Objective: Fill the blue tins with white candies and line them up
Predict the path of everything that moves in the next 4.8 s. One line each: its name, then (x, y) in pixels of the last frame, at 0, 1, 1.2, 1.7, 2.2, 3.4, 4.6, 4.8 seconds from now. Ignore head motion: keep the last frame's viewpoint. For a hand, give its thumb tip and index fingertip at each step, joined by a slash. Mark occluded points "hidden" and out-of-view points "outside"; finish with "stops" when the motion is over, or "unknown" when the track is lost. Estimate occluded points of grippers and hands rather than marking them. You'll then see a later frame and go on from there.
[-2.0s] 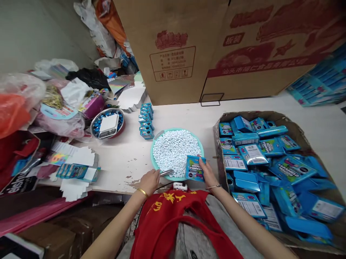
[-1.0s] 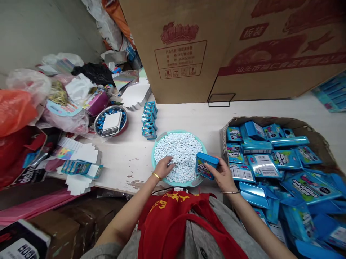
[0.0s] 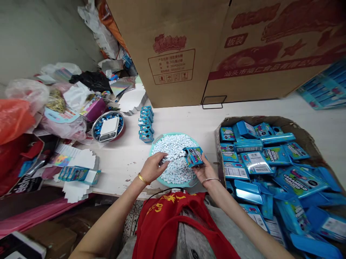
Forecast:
narrow metal scoop: (173, 159) (170, 154) (176, 154) (159, 159) (172, 159) (159, 146) (178, 155) (181, 156)
blue candy tin: (194, 157) (183, 161) (181, 168) (188, 171) (199, 161) (192, 159) (187, 156) (186, 158)
left hand: (168, 162)/(169, 157) (179, 162)/(175, 161) (179, 168)/(175, 163) (155, 164)/(155, 162) (172, 163)/(173, 161) (153, 149)/(155, 150) (170, 158)/(172, 155) (172, 157)/(173, 159)
right hand: (202, 153)/(198, 154) (187, 160)/(191, 158) (182, 168)/(190, 153) (189, 167)/(188, 166) (200, 165)/(205, 159) (196, 165)/(194, 158) (193, 163)/(190, 155) (191, 164)/(188, 157)

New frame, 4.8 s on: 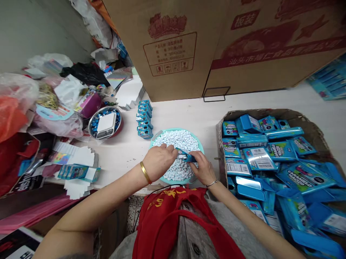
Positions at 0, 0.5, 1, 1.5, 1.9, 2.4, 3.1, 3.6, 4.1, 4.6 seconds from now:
narrow metal scoop: (181, 155) (165, 158) (173, 158) (179, 154) (181, 151) (164, 139) (142, 138) (147, 136) (168, 164) (173, 159)
blue candy tin: (185, 155) (199, 154) (201, 155) (186, 156) (184, 158) (161, 146) (141, 143) (144, 138) stops
blue candy tin: hidden hidden hidden hidden hidden hidden (221, 152) (200, 148) (201, 189) (193, 180)
left hand: (171, 157)/(172, 158) (162, 161)/(164, 160) (169, 161)/(168, 158) (169, 156)/(170, 157) (175, 162)/(176, 148) (161, 149)/(159, 143) (139, 145)/(138, 142) (143, 144)/(143, 141) (167, 168)/(168, 167) (173, 162)/(174, 159)
right hand: (191, 162)/(188, 154) (200, 161)/(202, 154) (202, 161)/(204, 155) (190, 162)/(189, 155) (186, 163)/(187, 156) (238, 139)/(236, 129) (228, 152)/(234, 146) (206, 154)/(203, 150) (209, 181)/(197, 169) (201, 188)/(191, 175)

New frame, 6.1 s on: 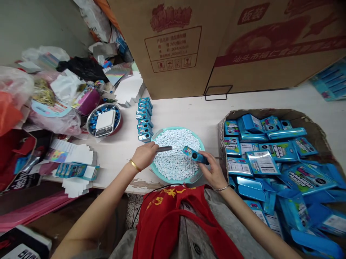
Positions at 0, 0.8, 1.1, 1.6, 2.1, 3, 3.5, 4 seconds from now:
narrow metal scoop: (164, 149) (174, 155) (179, 153) (179, 156) (164, 157) (179, 155) (163, 151) (175, 158)
blue candy tin: (195, 155) (199, 154) (191, 155) (189, 157) (200, 154) (190, 155) (195, 154) (204, 153)
left hand: (157, 153)/(158, 152) (170, 159)/(171, 155) (172, 155)/(174, 154) (173, 156)/(171, 160) (160, 159)/(161, 158) (171, 157)/(172, 155) (157, 154)/(158, 153) (174, 160)/(175, 157)
right hand: (200, 163)/(198, 153) (204, 162)/(202, 152) (197, 162)/(193, 152) (196, 163)/(192, 154) (204, 162)/(204, 152) (196, 163)/(193, 153) (201, 162)/(199, 152) (208, 161)/(209, 152)

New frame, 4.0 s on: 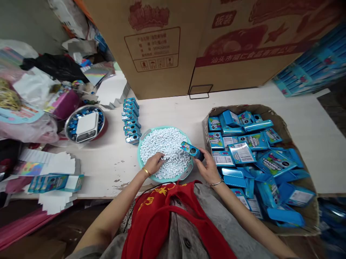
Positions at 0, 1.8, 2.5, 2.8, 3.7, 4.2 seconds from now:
narrow metal scoop: (165, 158) (123, 144) (132, 146) (154, 159) (163, 155) (168, 153)
blue candy tin: (192, 151) (126, 149) (131, 145) stops
blue candy tin: hidden hidden (219, 137) (189, 143) (190, 148) (176, 153)
left hand: (164, 161)/(165, 158) (125, 153)/(122, 150) (129, 155)/(129, 150) (149, 165)/(151, 164) (158, 160)/(159, 155) (159, 157)/(162, 155)

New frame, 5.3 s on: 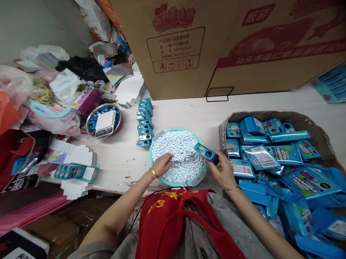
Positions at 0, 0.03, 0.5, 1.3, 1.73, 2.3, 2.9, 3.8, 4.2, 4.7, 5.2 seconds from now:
narrow metal scoop: (177, 159) (178, 159) (186, 158) (178, 155) (178, 160) (189, 162) (178, 158) (189, 162) (187, 154) (133, 151) (141, 146)
blue candy tin: (206, 153) (206, 154) (193, 158) (209, 157) (206, 158) (191, 160) (203, 156) (190, 161) (191, 163) (141, 155) (142, 151)
left hand: (173, 163)/(174, 158) (173, 163)/(174, 159) (177, 162)/(179, 159) (174, 159)/(176, 156) (173, 164)/(173, 159) (179, 162)/(181, 163) (174, 163)/(177, 160) (176, 164)/(179, 165) (182, 171)/(182, 156) (140, 161)/(135, 157) (142, 155)/(140, 150)
right hand: (208, 160)/(209, 152) (208, 161)/(209, 152) (200, 166)/(197, 155) (210, 164)/(212, 155) (209, 165)/(209, 155) (198, 168)/(194, 157) (207, 163)/(207, 154) (194, 167)/(191, 158) (192, 170)/(190, 160) (235, 174)/(230, 155) (248, 175)/(250, 153)

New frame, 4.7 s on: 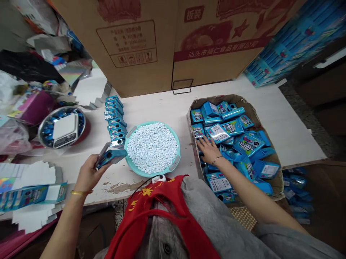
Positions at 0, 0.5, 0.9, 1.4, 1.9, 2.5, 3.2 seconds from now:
narrow metal scoop: (102, 155) (114, 149) (115, 149) (133, 169) (141, 162) (151, 151) (147, 146)
blue candy tin: (111, 156) (116, 154) (118, 154) (115, 151) stops
blue candy tin: hidden (209, 143) (177, 164) (176, 156) (158, 158) (168, 146) (163, 147)
left hand: (112, 163)/(106, 161) (117, 158)/(115, 154) (117, 159)/(113, 152) (130, 173)/(131, 170) (153, 156)/(155, 153) (147, 156)/(150, 150) (138, 152)/(140, 151)
right hand: (203, 154)/(197, 140) (208, 151)/(207, 133) (175, 157)/(177, 152) (177, 150)/(177, 148) (159, 150)/(160, 149) (169, 152)/(167, 142) (166, 153)/(163, 143)

